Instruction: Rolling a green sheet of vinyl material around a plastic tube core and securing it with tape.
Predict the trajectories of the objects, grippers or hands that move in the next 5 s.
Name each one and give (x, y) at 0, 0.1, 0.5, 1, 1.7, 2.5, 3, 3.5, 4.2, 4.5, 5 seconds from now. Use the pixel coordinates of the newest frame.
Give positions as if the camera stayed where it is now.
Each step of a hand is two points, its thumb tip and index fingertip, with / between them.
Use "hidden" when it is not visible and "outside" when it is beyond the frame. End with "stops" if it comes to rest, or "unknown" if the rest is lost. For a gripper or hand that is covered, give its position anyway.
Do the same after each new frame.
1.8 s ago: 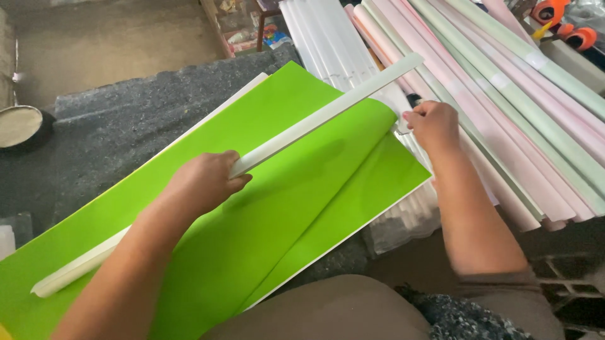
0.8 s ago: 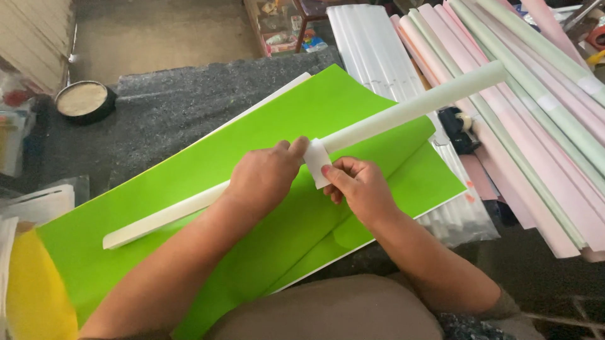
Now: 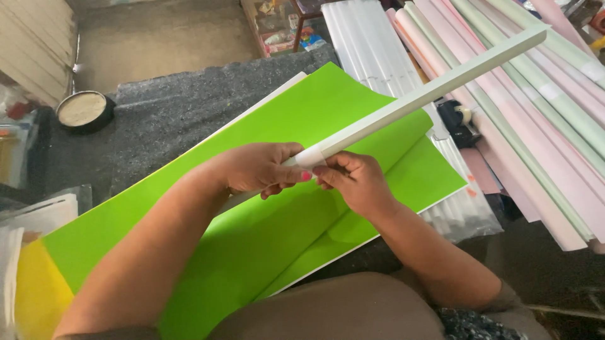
rolled green sheet with white backing: (302, 161) (305, 160) (313, 173) (324, 157) (306, 158) (306, 167) (309, 172) stops
white paper strip: (309, 158) (310, 157) (316, 171) (327, 155) (313, 155) (315, 164) (318, 170) stops
left hand: (309, 174)/(307, 172) (310, 169)/(304, 174) (311, 170)/(293, 193) (317, 173)/(306, 179) (305, 167)/(290, 177) (304, 175)/(295, 184) (305, 180)/(295, 189) stops
right hand: (319, 172)/(318, 169) (320, 171)/(320, 167) (320, 183)/(324, 157) (334, 167)/(339, 154) (487, 135)/(483, 137) (474, 131)/(476, 138) (473, 129)/(475, 137) (475, 126)/(475, 134) (479, 131)/(484, 132) (486, 142)/(490, 143) (479, 146)/(479, 150)

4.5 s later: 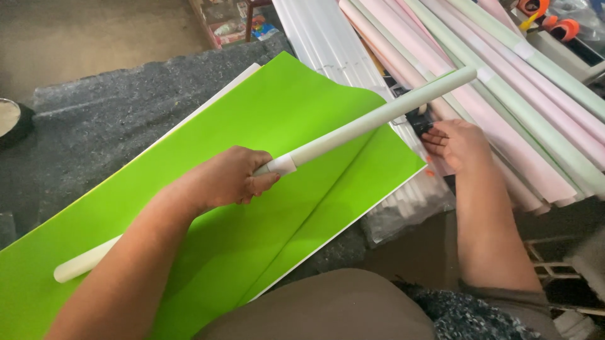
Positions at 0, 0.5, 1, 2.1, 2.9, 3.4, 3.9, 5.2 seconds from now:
rolled green sheet with white backing: (273, 168) (273, 167) (270, 162) (276, 152) (289, 183) (289, 191) (437, 110) hidden
white paper strip: (283, 164) (282, 163) (278, 159) (283, 148) (298, 180) (300, 189) (440, 110) hidden
piece of clear tape: hidden hidden (419, 151) (282, 157) hidden hidden hidden hidden
stack of green glossy sheets: (238, 206) (238, 206) (238, 206) (238, 206) (238, 206) (238, 206) (238, 206) (217, 197)
left hand: (270, 178)/(256, 189) (269, 177)/(256, 188) (268, 173)/(258, 185) (275, 163)/(262, 169) (288, 191)/(285, 203) (279, 202)/(279, 193) (85, 140)/(81, 123) (236, 232)/(192, 183)
right hand: (435, 123)/(439, 123) (430, 127)/(431, 130) (422, 142)/(423, 144) (287, 159)/(293, 162) (321, 125)/(325, 125) (302, 179)/(307, 172) (430, 121)/(449, 110) (345, 106)/(351, 86)

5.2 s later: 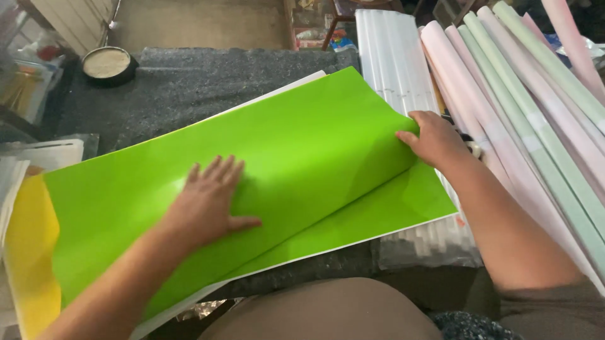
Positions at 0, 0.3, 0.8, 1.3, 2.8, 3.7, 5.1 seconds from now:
stack of green glossy sheets: (255, 184) (255, 190) (261, 187) (263, 187) (258, 178) (259, 133) (246, 119)
left hand: (260, 221)/(236, 164) (178, 175)/(143, 143) (174, 171)/(146, 150) (172, 165)/(154, 150) (180, 155)/(175, 145) (131, 61)/(126, 52) (248, 199)/(247, 166)
right hand: (400, 134)/(412, 116) (379, 119)/(397, 109) (384, 132)/(399, 118) (385, 133)/(399, 120) (357, 101)/(372, 77) (410, 49)/(409, 48) (387, 132)/(397, 105)

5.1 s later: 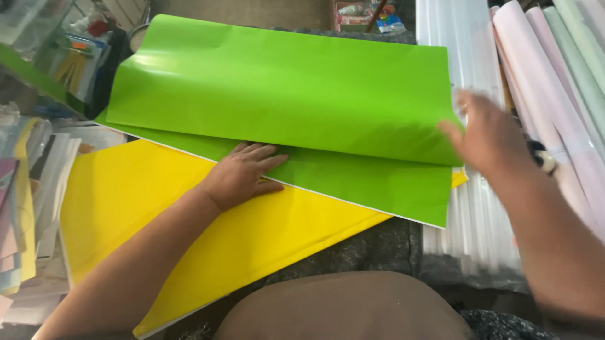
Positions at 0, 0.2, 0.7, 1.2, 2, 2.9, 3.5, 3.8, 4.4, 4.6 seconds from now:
stack of green glossy sheets: (288, 109) (287, 111) (287, 115) (276, 143) (276, 139) (266, 131) (268, 137) (269, 132) (282, 89) (283, 89)
green glossy sheet with white backing: hidden hidden hidden (272, 184) (269, 181) (255, 174) (259, 176) (257, 172) (260, 183) (259, 183)
left hand: (281, 189)/(282, 154) (283, 194)/(283, 156) (263, 188)/(271, 153) (244, 246)/(251, 230) (357, 273)/(356, 202) (384, 253)/(385, 186) (391, 260)/(390, 188) (416, 250)/(414, 191) (437, 218)/(437, 205) (439, 227)/(439, 208)
right hand: (441, 130)/(458, 100) (413, 229)/(402, 189) (442, 195)/(432, 186) (458, 240)/(450, 232) (445, 225)/(478, 204) (467, 208)/(479, 189) (529, 218)/(497, 188) (479, 212)/(481, 194) (441, 227)/(456, 191) (435, 231)/(457, 191)

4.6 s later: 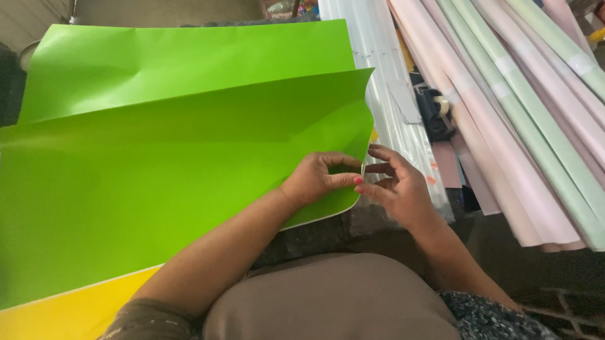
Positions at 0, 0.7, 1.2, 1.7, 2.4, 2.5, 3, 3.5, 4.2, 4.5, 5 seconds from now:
stack of green glossy sheets: (187, 85) (187, 83) (190, 205) stops
green glossy sheet with white backing: (180, 179) (179, 178) (179, 176) (189, 173) (200, 166) (202, 169) (214, 177) (224, 186) (198, 187) (196, 191) (203, 184)
left hand: (357, 184)/(357, 167) (357, 183)/(357, 170) (351, 172)/(353, 173) (349, 203)/(341, 171) (182, 255)/(174, 226) (216, 258)/(224, 226) (203, 202)/(205, 173) (205, 205)/(208, 186) (82, 226)/(104, 198) (57, 240)/(61, 192) (125, 216)/(148, 193)
right hand: (355, 188)/(370, 149) (356, 187)/(371, 151) (388, 162)/(404, 131) (385, 150)/(385, 146) (397, 134)/(394, 135) (397, 131)/(395, 133) (398, 133)/(398, 136) (266, 186)/(251, 168) (283, 189)/(270, 178) (282, 191)/(268, 182) (263, 186)/(247, 159)

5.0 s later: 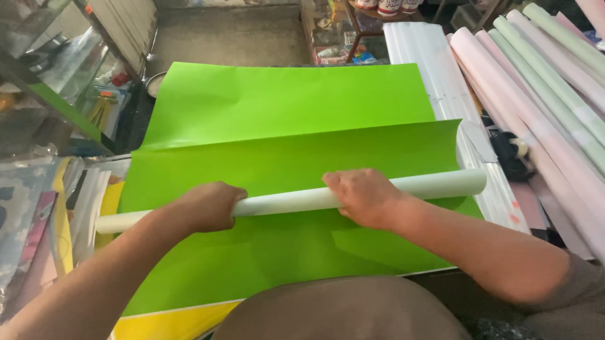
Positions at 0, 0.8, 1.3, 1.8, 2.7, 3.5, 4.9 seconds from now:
green glossy sheet with white backing: (293, 200) (297, 194) (288, 185) (293, 181) (290, 178) (290, 163) (281, 163)
left hand: (227, 222)/(244, 203) (243, 208)/(253, 194) (235, 188)/(239, 183) (235, 185)/(240, 181) (225, 177)/(227, 176) (218, 171)/(220, 168) (208, 166)/(209, 165)
right hand: (344, 208)/(333, 181) (353, 192)/(343, 177) (354, 188)/(347, 176) (368, 175)/(365, 166) (375, 182)/(374, 171) (376, 150)/(381, 151) (373, 160)/(378, 154)

